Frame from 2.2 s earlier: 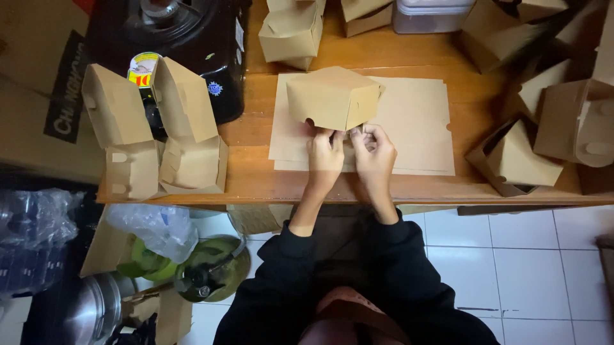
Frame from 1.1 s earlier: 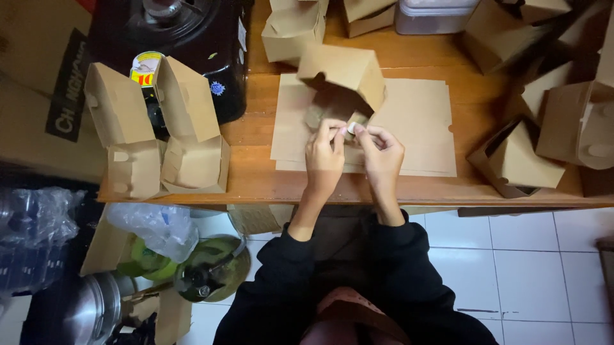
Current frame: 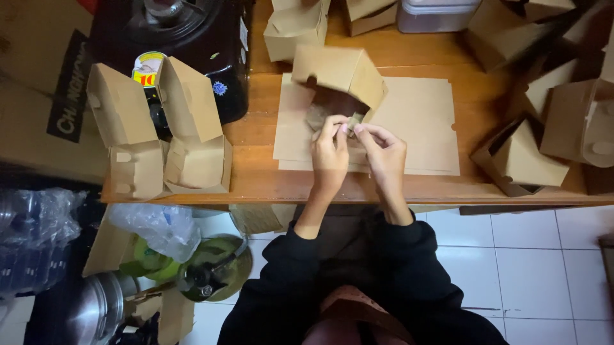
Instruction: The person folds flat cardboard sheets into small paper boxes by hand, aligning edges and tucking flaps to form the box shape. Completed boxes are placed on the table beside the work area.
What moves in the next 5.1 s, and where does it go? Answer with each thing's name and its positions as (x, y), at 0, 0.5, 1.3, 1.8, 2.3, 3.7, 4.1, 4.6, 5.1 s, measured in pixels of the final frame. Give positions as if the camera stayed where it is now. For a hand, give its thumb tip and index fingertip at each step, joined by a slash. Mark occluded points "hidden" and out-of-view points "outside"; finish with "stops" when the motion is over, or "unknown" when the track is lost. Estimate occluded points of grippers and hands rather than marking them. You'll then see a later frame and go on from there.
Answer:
brown cardboard clamshell box: (342, 97) (349, 98) (345, 105) (354, 108) (354, 109) (357, 93) (358, 90) (361, 96) (379, 130)
left hand: (345, 125)/(348, 123) (347, 132)/(347, 131) (347, 131)/(351, 124) (350, 134)/(350, 129) (353, 131)/(353, 128) (357, 132)/(351, 133) (355, 133)/(347, 134) (360, 134)/(351, 139) (335, 93)/(321, 62)
right hand: (354, 126)/(356, 124) (359, 136)/(356, 135) (360, 133)/(361, 128) (363, 132)/(360, 130) (363, 135)/(360, 131) (361, 127)/(364, 129) (359, 128)/(358, 133) (400, 120)/(427, 105) (409, 94)/(415, 74)

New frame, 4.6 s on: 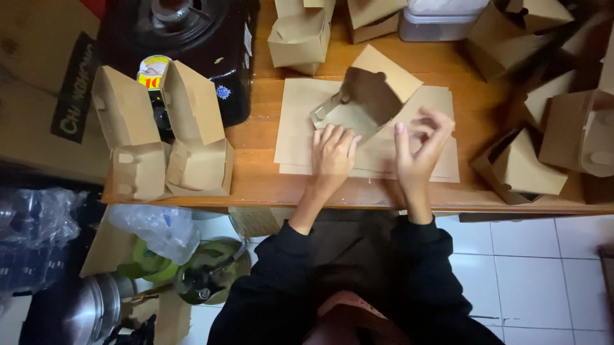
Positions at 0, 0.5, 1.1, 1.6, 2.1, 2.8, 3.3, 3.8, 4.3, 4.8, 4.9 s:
brown cardboard clamshell box: (363, 100) (380, 133) (366, 149) (353, 157) (354, 161) (360, 162) (365, 153) (362, 148) (358, 138) (343, 135) (342, 132)
left hand: (361, 138)/(352, 142) (336, 96)/(322, 65) (352, 95)/(357, 74) (353, 97)/(357, 96) (359, 103)/(363, 109) (359, 101)/(364, 103) (335, 98)/(343, 93) (335, 108)/(343, 113) (338, 128)/(337, 124) (322, 114)/(318, 109) (322, 114)/(321, 103)
right hand: (401, 123)/(427, 108) (409, 98)/(416, 79) (415, 95)/(390, 80) (385, 110)/(381, 104) (383, 97)/(377, 93) (379, 109)/(374, 108) (395, 105)/(390, 105) (405, 98)/(397, 100) (387, 101)/(390, 102) (353, 144)/(367, 109) (362, 148)/(376, 105)

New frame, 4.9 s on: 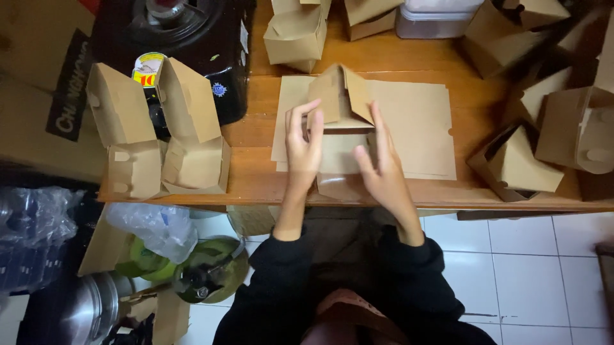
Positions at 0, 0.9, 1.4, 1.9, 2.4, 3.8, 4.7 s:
brown cardboard clamshell box: (340, 131) (140, 171) (35, 152) (58, 130) (68, 140) (118, 137) (117, 134)
left hand: (319, 113)/(319, 102) (172, 161)/(160, 112) (115, 111)/(115, 66) (106, 98)/(98, 64) (139, 126)/(102, 85) (146, 126)/(146, 115) (165, 146)/(127, 102)
right hand: (359, 148)/(373, 104) (277, 156)/(266, 113) (221, 118)/(219, 77) (184, 116)/(192, 87) (187, 129)/(198, 97) (185, 142)/(200, 97) (197, 139)/(218, 93)

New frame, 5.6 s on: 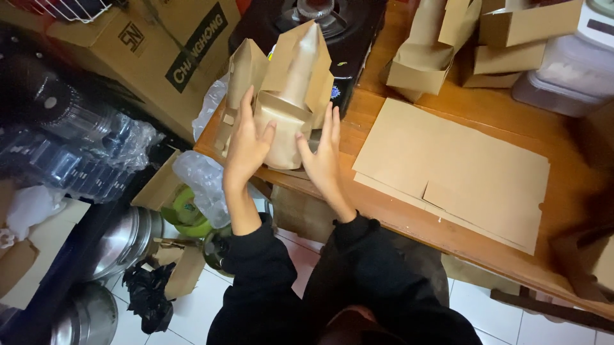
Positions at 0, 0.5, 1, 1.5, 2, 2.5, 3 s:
brown cardboard clamshell box: (291, 100) (289, 102) (289, 112) stops
flat brown die-cut cardboard sheet: (453, 171) (453, 171) (453, 171) (453, 171) (448, 154) (481, 168) (473, 166)
left hand: (271, 124)/(252, 86) (266, 122)/(252, 96) (279, 113)/(260, 86) (412, 152)/(406, 121) (411, 186)/(416, 156) (425, 193)/(432, 183) (441, 151)/(434, 146)
right hand: (298, 135)/(331, 101) (291, 132)/(326, 98) (325, 131)/(350, 96) (444, 150)/(467, 117) (449, 206)/(462, 172) (487, 217)/(491, 205) (494, 177)/(514, 191)

